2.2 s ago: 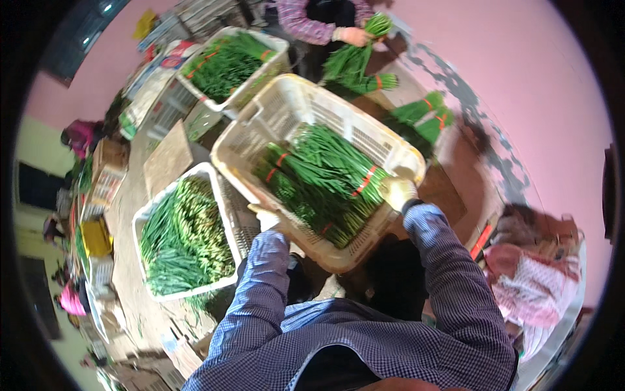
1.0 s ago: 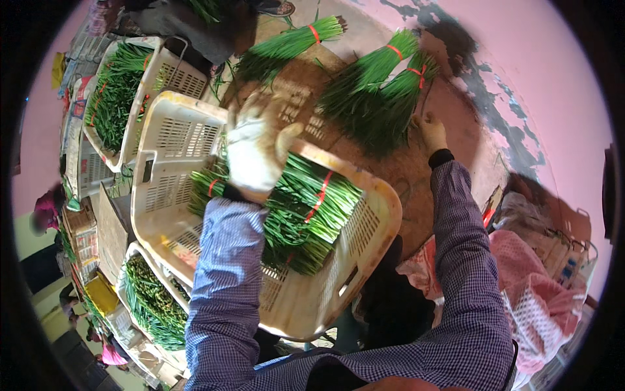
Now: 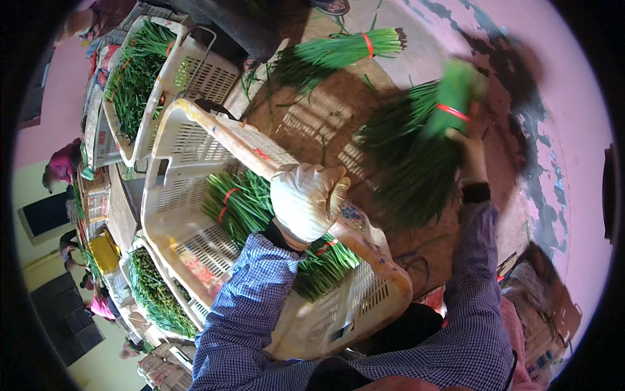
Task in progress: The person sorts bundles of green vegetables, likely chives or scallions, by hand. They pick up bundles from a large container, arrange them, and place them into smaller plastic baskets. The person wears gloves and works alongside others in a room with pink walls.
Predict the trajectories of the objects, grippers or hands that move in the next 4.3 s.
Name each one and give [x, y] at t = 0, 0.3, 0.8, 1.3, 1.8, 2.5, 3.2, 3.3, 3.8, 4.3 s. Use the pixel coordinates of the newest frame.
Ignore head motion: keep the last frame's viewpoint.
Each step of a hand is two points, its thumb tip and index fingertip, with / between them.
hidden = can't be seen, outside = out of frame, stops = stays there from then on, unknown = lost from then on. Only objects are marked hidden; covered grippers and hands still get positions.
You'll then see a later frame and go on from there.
beige plastic basket: [271, 233] [278, 234] [275, 229] [280, 240] [256, 287] [219, 304] stops
chive bundle with red tie: [439, 142] [341, 93] [304, 94] stops
chive bundle with red tie: [395, 114] [395, 114] [416, 113] [445, 82] [502, 243] [322, 381] [303, 373] [307, 371] [307, 370] outside
left hand: [341, 179]/[340, 171] [344, 178]/[342, 170] [341, 180]/[343, 166] [340, 170]/[338, 160] [408, 329]/[419, 310] [332, 379]/[336, 352] [316, 374]/[317, 345] [317, 372]/[317, 343] [320, 369]/[319, 346] [323, 373]/[322, 348]
right hand: [448, 127]/[448, 113] [350, 79]/[354, 68] [435, 104]/[424, 85] [455, 115]/[467, 99] [495, 251]/[504, 225] [376, 372]/[395, 337] [324, 381]/[315, 385] [332, 367]/[328, 363] [390, 376]/[412, 363] [325, 390]/[324, 380]

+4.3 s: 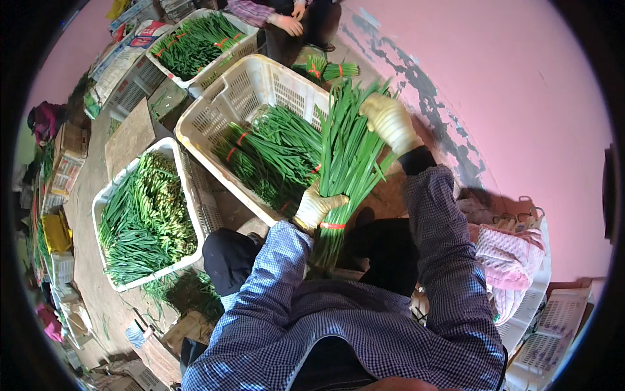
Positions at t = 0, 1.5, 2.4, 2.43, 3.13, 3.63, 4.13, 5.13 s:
chive bundle with red tie: [344, 171] [302, 176] [288, 164] [280, 169] [259, 182] [287, 188] [289, 181] [261, 182]
left hand: [348, 200]/[341, 179] [309, 175]/[303, 167] [293, 185]/[293, 174] [295, 183]/[294, 172] [282, 180]/[284, 174] [300, 198]/[306, 190] [301, 195]/[304, 187] [266, 168]/[279, 164]
right hand: [369, 107]/[366, 105] [317, 191]/[319, 176] [309, 197]/[323, 165] [306, 200]/[321, 166] [318, 196]/[322, 192] [294, 168]/[289, 157] [294, 181]/[301, 161] [311, 175]/[311, 156]

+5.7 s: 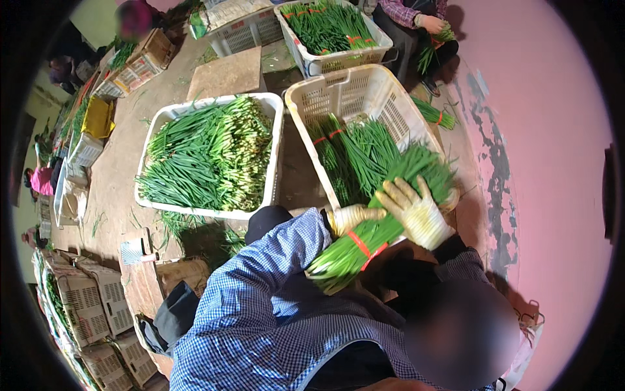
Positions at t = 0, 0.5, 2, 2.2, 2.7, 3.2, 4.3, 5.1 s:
beige plastic basket: [369, 147] [369, 147] [369, 147] [369, 147] [369, 147] [369, 147] [375, 166] [401, 153]
chive bundle with red tie: [381, 223] [377, 233] [351, 165] [355, 161] [367, 125] [333, 56] [319, 61] [319, 61]
left hand: [384, 213]/[390, 218] [376, 210]/[383, 224] [356, 163]/[355, 146] [358, 155]/[357, 141] [326, 141]/[323, 134] [349, 152]/[342, 139] [303, 132]/[303, 135] [385, 184]/[386, 190]
right hand: [398, 220]/[380, 194] [385, 239]/[380, 210] [345, 211]/[361, 180] [347, 200]/[358, 178] [359, 139]/[368, 126] [337, 56]/[350, 55] [423, 218]/[422, 220] [479, 187]/[484, 183]

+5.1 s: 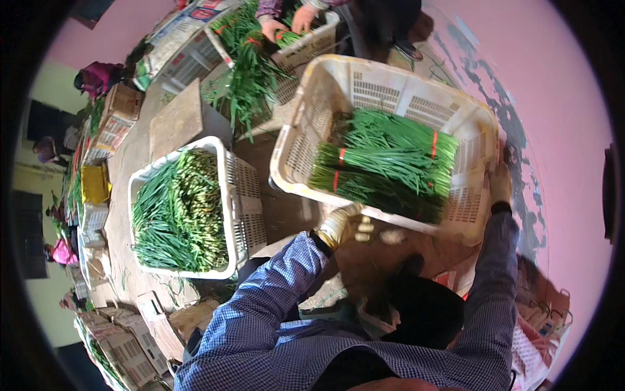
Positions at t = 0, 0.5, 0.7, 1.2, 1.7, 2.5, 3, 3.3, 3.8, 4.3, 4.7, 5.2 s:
beige plastic basket: [386, 152] [392, 146] [388, 148] [398, 140] [399, 138] [393, 141] [390, 154] [396, 147] [397, 144] [391, 173] stops
left hand: [363, 207]/[368, 210] [295, 234]/[299, 229] [267, 231]/[277, 226] [271, 223]/[282, 219] [281, 221]/[289, 217] [206, 287]/[212, 284] [216, 285]/[216, 279] [200, 273]/[197, 261] [248, 282]/[231, 269] [286, 267]/[285, 254] [349, 270]/[345, 259] [357, 259]/[362, 253]
right hand: [493, 168]/[498, 161] [423, 226]/[426, 209] [422, 224]/[427, 206] [423, 227]/[427, 216] [418, 226]/[419, 219] [408, 219]/[409, 208] [388, 247]/[393, 228] [399, 241]/[406, 224] [384, 239]/[388, 225] [391, 216]/[389, 209] [356, 160]/[358, 144] [347, 164]/[344, 138]

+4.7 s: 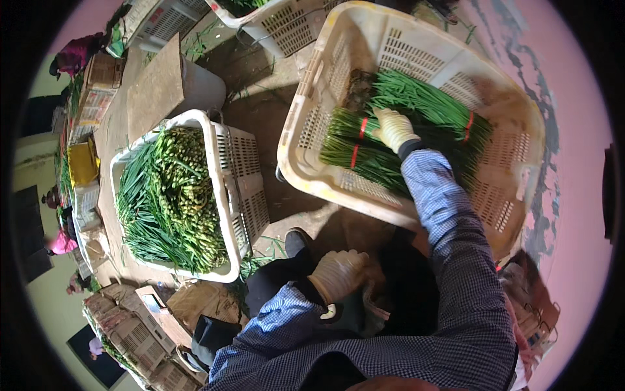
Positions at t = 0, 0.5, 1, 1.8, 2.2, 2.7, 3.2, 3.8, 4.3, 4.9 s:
chive bundle with red tie: [395, 137] [387, 134] [457, 160] outside outside outside outside outside outside outside
left hand: [366, 274]/[361, 259] [375, 263]/[380, 253] [371, 171]/[417, 179] [337, 3]/[325, 9] [252, 121]/[250, 118] [264, 174]/[264, 170] [259, 172]/[260, 170] [262, 174]/[265, 174] [264, 179]/[265, 177] [276, 203]/[270, 186]
right hand: [375, 131]/[378, 111] [363, 135]/[362, 103] [440, 205]/[429, 158] [336, 52]/[346, 43] outside [243, 10]/outside [248, 18]/outside [254, 21]/outside [269, 18]/[280, 6] [384, 195]/[390, 193]

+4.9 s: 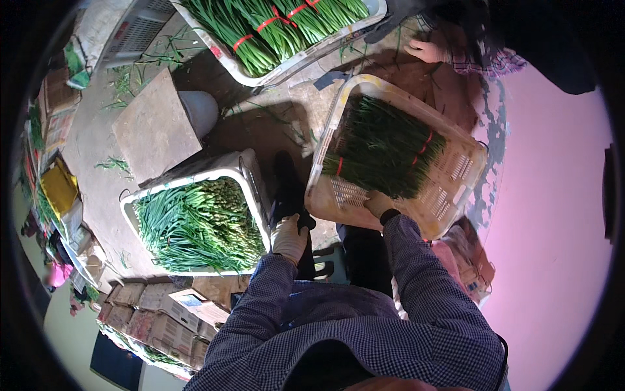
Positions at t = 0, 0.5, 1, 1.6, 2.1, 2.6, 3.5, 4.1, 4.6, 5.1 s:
chive bundle with red tie: [369, 176] [369, 176] [369, 176] [369, 176] [369, 176] [369, 176] [364, 170] [362, 168] [408, 182] [395, 181]
left hand: [305, 228]/[296, 214] [315, 233]/[300, 219] [315, 233]/[300, 219] [314, 230]/[301, 217] [314, 230]/[301, 218] [312, 228]/[302, 218] [305, 240]/[297, 229] [307, 239]/[300, 226] [373, 208]/[362, 169] [369, 179]/[360, 163]
right hand: [363, 203]/[366, 198] [376, 207]/[376, 198] [374, 207]/[375, 198] [373, 206]/[375, 199] [366, 204]/[369, 197] [363, 201]/[366, 195] [335, 168]/[335, 149] [339, 171]/[341, 147] [390, 189]/[401, 159] [399, 188]/[418, 164]

